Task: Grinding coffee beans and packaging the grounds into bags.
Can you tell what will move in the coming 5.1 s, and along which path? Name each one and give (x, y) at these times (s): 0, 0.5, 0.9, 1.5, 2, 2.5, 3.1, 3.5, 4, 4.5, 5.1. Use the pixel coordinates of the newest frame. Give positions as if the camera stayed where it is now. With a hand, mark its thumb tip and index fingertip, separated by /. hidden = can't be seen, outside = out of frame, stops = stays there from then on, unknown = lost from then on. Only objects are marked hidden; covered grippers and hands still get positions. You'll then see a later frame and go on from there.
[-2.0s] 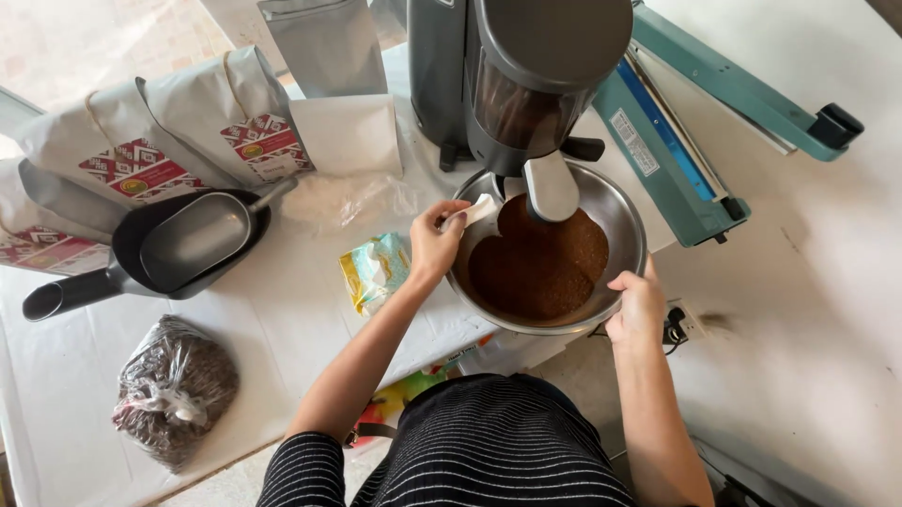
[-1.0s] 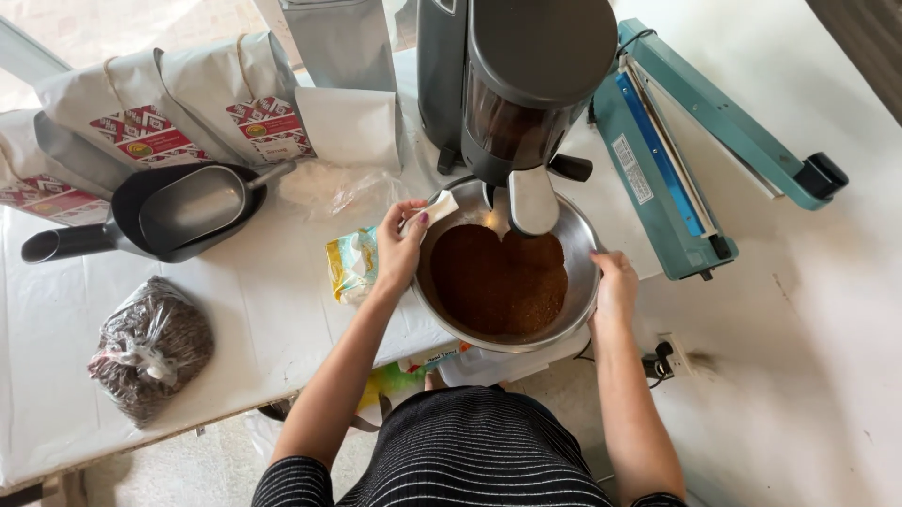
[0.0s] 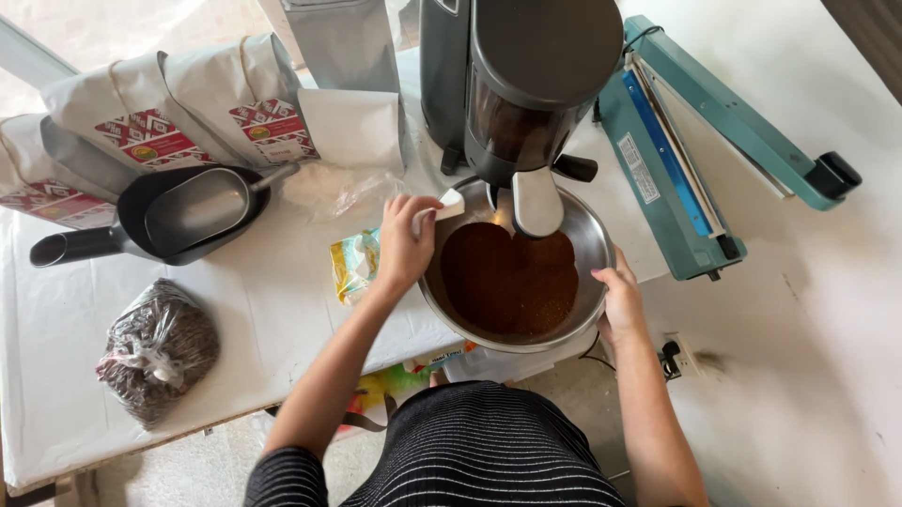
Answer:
folded white tissue: (448, 206) (482, 193) (469, 237) (447, 307) (493, 257) (470, 241) (454, 238) (453, 235) (456, 227) (456, 223) (465, 240)
left hand: (432, 215)/(439, 207) (473, 201)/(472, 203) (440, 224)/(438, 228) (438, 297)/(437, 303) (486, 252)/(490, 252) (455, 236)/(457, 236) (435, 241)/(442, 241) (433, 237)/(442, 237) (438, 233)/(445, 230) (440, 230)/(444, 228) (440, 256)/(460, 243)
right hand: (591, 273)/(595, 237) (590, 274)/(593, 242) (590, 279)/(593, 249) (588, 279)/(593, 250) (589, 278)/(593, 251) (593, 274)/(599, 245) (648, 257)/(602, 238) (647, 248)/(619, 238) (651, 240)/(621, 226) (641, 215)/(665, 190) (603, 215)/(604, 203)

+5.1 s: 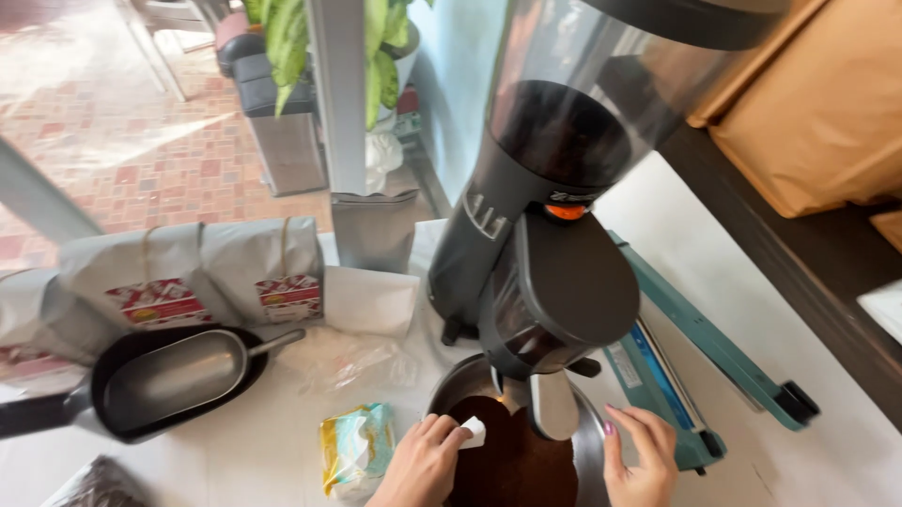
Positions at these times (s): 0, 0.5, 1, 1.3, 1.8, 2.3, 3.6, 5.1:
folded white tissue: (472, 432) (474, 437) (488, 460) (478, 482) (469, 498) (479, 496) outside outside
clear plastic bag of coffee beans: (96, 487) (96, 487) (96, 487) (96, 487) (96, 487) (96, 487) (96, 487) outside
left hand: (445, 448)/(468, 436) (440, 453)/(460, 448) (459, 474)/(472, 482) (454, 487)/(457, 492) (448, 497)/(451, 505) (473, 497)/(481, 495) outside outside
right hand: (610, 421)/(609, 408) (606, 428)/(602, 418) (538, 485)/(520, 464) (500, 496)/(497, 465) (482, 492)/(476, 496) (474, 504)/(477, 493) outside outside

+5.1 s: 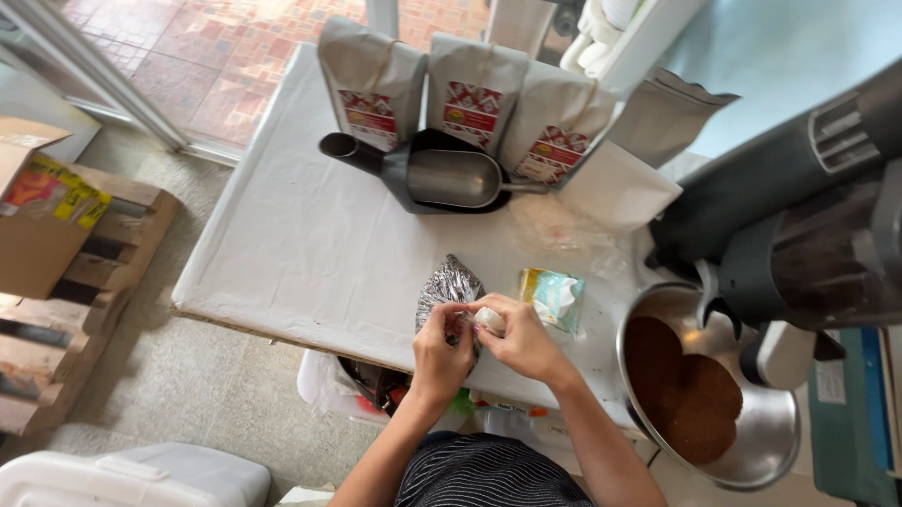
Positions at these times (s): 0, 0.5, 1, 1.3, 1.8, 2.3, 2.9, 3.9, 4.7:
folded white tissue: (489, 321) (544, 310) (528, 324) (523, 333) (538, 323) (541, 314) (549, 302) (549, 289) (545, 317)
clear plastic bag of coffee beans: (450, 303) (472, 333) (474, 338) (475, 337) (470, 328) (467, 322) (468, 319) (463, 318) (467, 328)
left hand: (469, 322)/(466, 307) (498, 314)/(504, 307) (504, 304)/(504, 303) (502, 312)/(509, 310) (506, 323)/(514, 311) (511, 316)/(506, 331) (509, 315)/(499, 332) (511, 312)/(509, 330) (503, 314)/(506, 310)
right hand: (476, 326)/(461, 313) (513, 319)/(516, 310) (516, 327)/(517, 313) (513, 326)/(506, 321) (516, 313)/(509, 317) (519, 304)/(514, 314) (527, 289)/(521, 294) (533, 271)/(525, 279) (514, 320)/(518, 318)

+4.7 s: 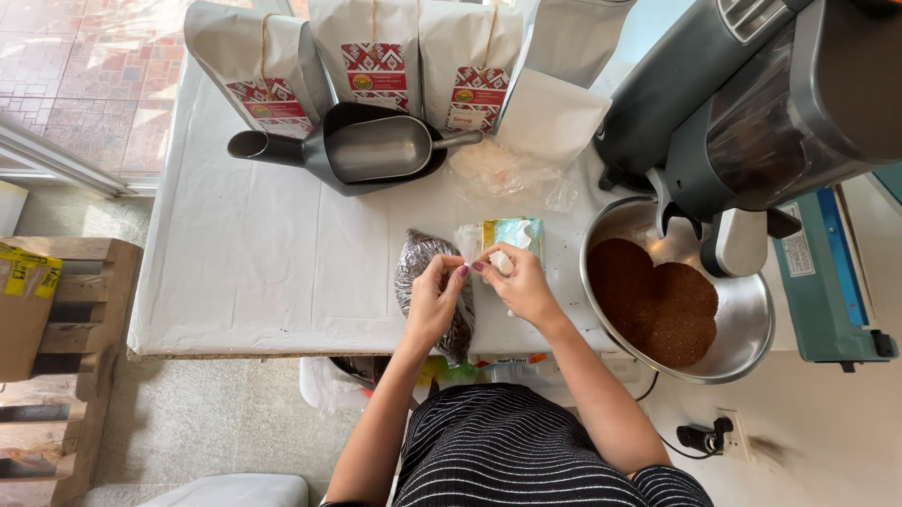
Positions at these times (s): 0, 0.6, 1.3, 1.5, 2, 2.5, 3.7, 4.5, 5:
folded white tissue: (502, 262) (494, 266) (492, 247) (492, 243) (486, 237) (517, 199) (486, 272) (509, 301) (510, 270)
clear plastic bag of coffee beans: (430, 293) (434, 291) (427, 281) (426, 278) (429, 277) (428, 280) (455, 312) (458, 316) (462, 315)
left hand: (463, 269)/(466, 265) (476, 268)/(476, 270) (468, 259)/(477, 272) (467, 255)/(476, 270) (464, 246)/(475, 250) (476, 258)/(477, 267) (468, 288)/(469, 245) (460, 279)/(464, 273) (481, 251)/(469, 258)
right hand: (473, 273)/(476, 269) (465, 266)/(469, 265) (475, 231)/(475, 250) (473, 226)/(474, 243) (466, 224)/(474, 245) (496, 190)/(496, 209) (474, 284)/(467, 279) (522, 298)/(496, 305) (470, 300)/(488, 237)

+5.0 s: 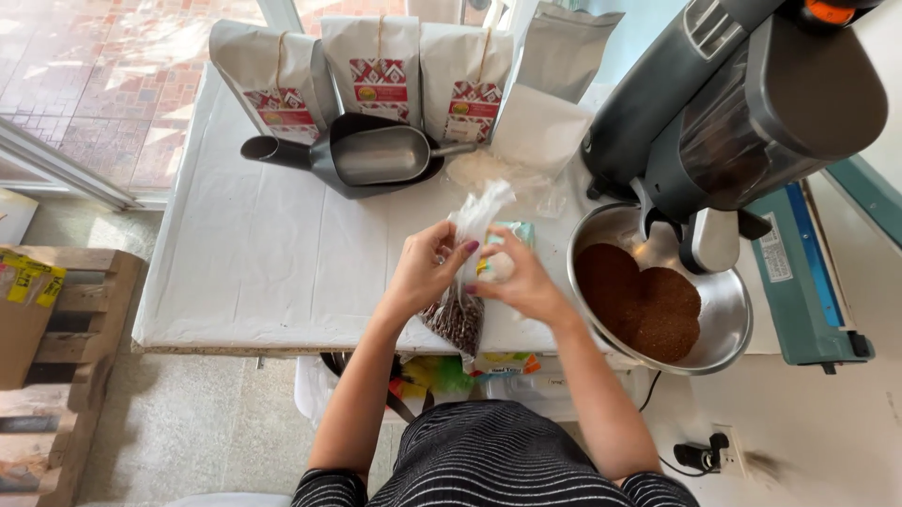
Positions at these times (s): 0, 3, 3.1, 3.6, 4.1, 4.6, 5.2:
folded white tissue: (499, 265) hidden outside (720, 148) (512, 218) (562, 195) (701, 131)
clear plastic bag of coffee beans: (454, 307) (692, 209) (689, 214) (536, 223) (453, 243) (549, 220) (640, 178)
round black grinder hopper lid: hidden hidden outside (678, 129) (522, 214) (519, 168) (519, 168)
left hand: (472, 247)/(461, 254) (692, 170)/(699, 188) (670, 170)/(678, 188) (507, 200)/(513, 212) (413, 238)/(410, 277) (527, 183)/(531, 205) (618, 151)/(615, 171)

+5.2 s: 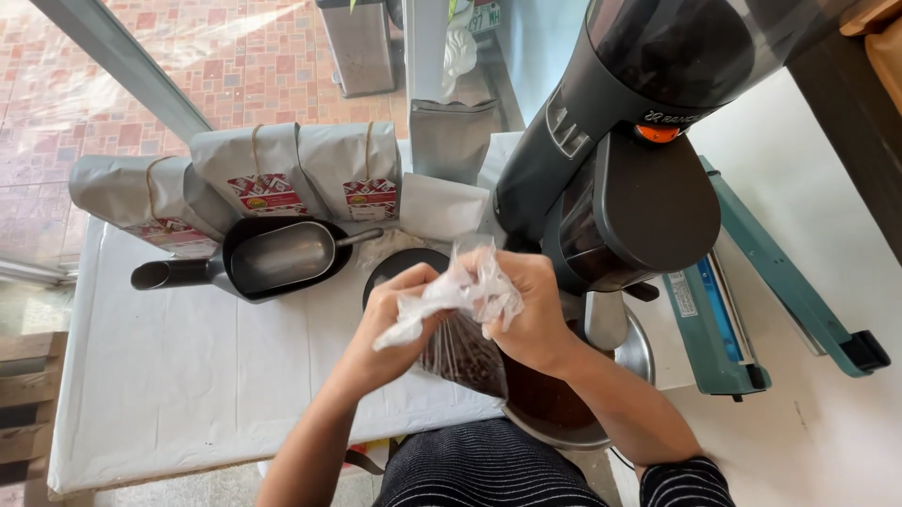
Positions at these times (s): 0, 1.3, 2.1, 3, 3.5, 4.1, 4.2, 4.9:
folded white tissue: (496, 303) (484, 310) (490, 320) (520, 301) (457, 294) (425, 311) (433, 299) (573, 213)
clear plastic bag of coffee beans: (458, 338) (426, 306) (430, 307) (435, 306) (421, 307) (418, 315) (418, 314) (428, 265)
left hand: (447, 298)/(449, 314) (422, 310)/(422, 326) (408, 327)/(394, 302) (379, 321)/(401, 306) (374, 300)/(392, 282) (373, 304)/(361, 278) (371, 316)/(345, 285) (436, 289)/(405, 251)
right hand: (455, 270)/(473, 295) (436, 318)/(459, 318) (481, 268)/(484, 280) (502, 283)/(488, 265) (461, 296)/(441, 288) (421, 310)/(407, 296) (424, 300)/(413, 293) (491, 209)/(484, 206)

